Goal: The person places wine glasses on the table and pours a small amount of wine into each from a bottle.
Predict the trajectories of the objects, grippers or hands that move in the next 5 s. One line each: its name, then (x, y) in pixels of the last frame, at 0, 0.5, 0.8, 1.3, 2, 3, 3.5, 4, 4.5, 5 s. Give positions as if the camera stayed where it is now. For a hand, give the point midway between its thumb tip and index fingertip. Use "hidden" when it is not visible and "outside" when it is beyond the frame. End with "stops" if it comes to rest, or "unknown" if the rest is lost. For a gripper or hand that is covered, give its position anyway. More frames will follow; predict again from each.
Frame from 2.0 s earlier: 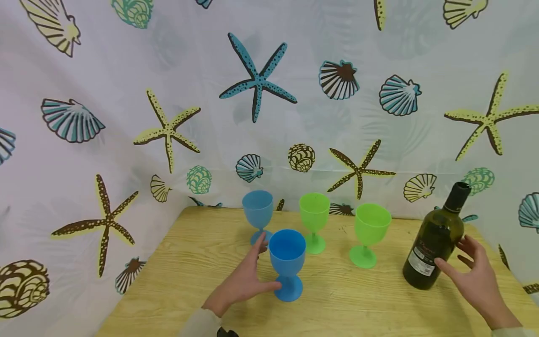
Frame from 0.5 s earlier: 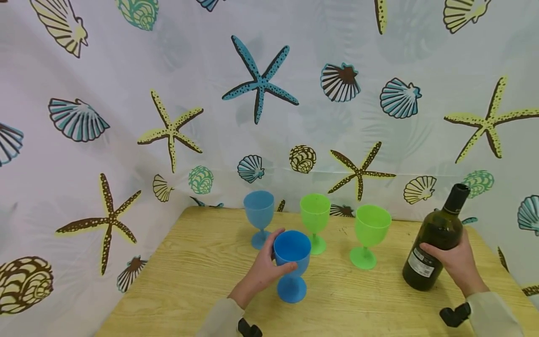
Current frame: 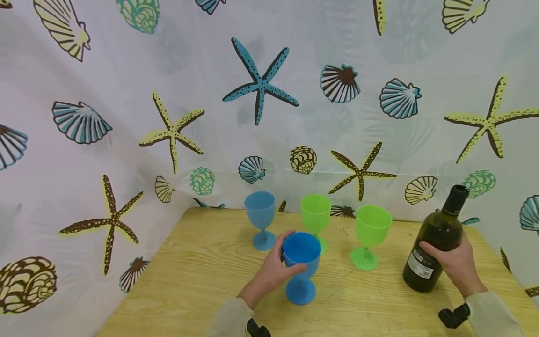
dark blue plastic goblet: (302, 268) (307, 267) (308, 268) (312, 269) (315, 271) stops
dark green wine bottle: (435, 243) (428, 250) (419, 256) (406, 261) (395, 259) (401, 261) (405, 259) (405, 257) (406, 255) (408, 253)
left hand: (283, 237) (288, 237) (288, 237) (290, 238) (293, 240) stops
right hand: (402, 221) (394, 228) (384, 237) (370, 244) (360, 247) (359, 249) (363, 247) (362, 246) stops

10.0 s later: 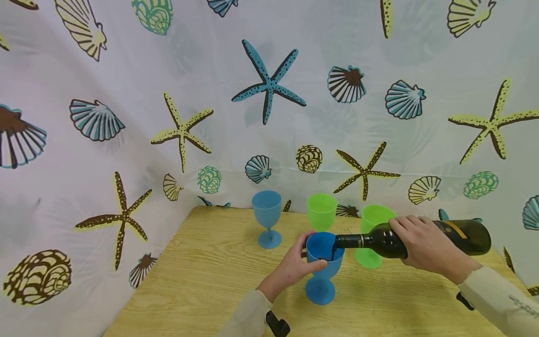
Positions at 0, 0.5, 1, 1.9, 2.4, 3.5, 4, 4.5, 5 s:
dark green wine bottle: (413, 240) (412, 239) (412, 239) (412, 239) (412, 238) (408, 249) (406, 256) (406, 260) (407, 262)
right hand: (368, 235) (368, 234) (367, 234) (367, 233) (367, 233) (364, 239) (362, 244) (362, 248) (364, 251)

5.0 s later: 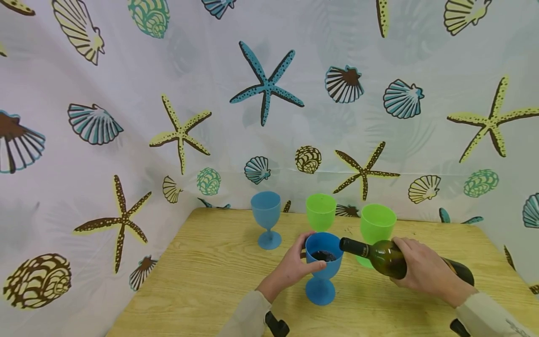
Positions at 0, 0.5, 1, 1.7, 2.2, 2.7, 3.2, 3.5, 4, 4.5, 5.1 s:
dark blue plastic goblet: (323, 268) (323, 268) (323, 268) (323, 268) (323, 267) (324, 268) (321, 268) (318, 266) (307, 265) (278, 258) (246, 249)
dark green wine bottle: (407, 262) (408, 263) (411, 265) (411, 257) (423, 252) (431, 248) stops
left hand: (301, 237) (301, 237) (301, 237) (301, 237) (301, 237) (302, 237) (301, 237) (297, 236) (287, 236) (261, 229) (230, 221)
right hand: (363, 251) (365, 252) (368, 252) (376, 245) (385, 235) (396, 228) (400, 225) (400, 226) (401, 227) stops

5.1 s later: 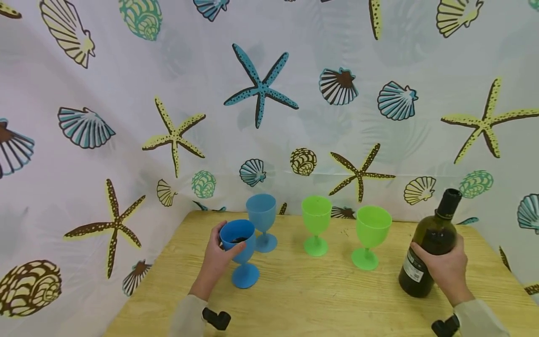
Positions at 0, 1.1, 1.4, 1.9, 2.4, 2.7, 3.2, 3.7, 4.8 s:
dark blue plastic goblet: (241, 253) (211, 234) stops
left hand: (225, 224) (198, 211) (196, 211) (196, 210) (193, 203) (205, 194) (240, 195) (247, 197) (245, 202)

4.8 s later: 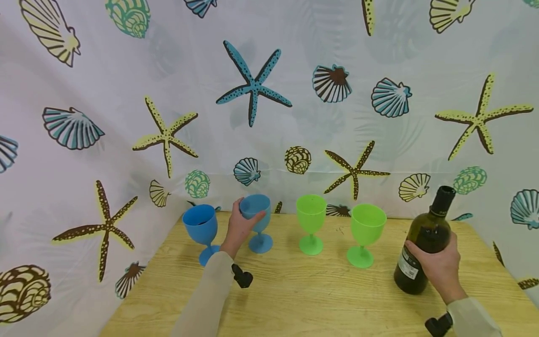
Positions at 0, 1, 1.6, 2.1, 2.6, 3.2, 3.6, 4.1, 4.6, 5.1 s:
light blue plastic goblet: (258, 223) (269, 236) (282, 247) (294, 255) (309, 262) (316, 266) (321, 267) (325, 269) stops
dark green wine bottle: (424, 244) (424, 244) (424, 244) (424, 243) (425, 244) (425, 244) (425, 244) (422, 245) (407, 249) (397, 251)
left hand: (240, 201) (252, 211) (265, 221) (276, 228) (289, 233) (297, 236) (301, 237) stops
right hand: (395, 226) (395, 226) (395, 226) (395, 226) (395, 226) (395, 226) (395, 226) (391, 228) (375, 233) (364, 238)

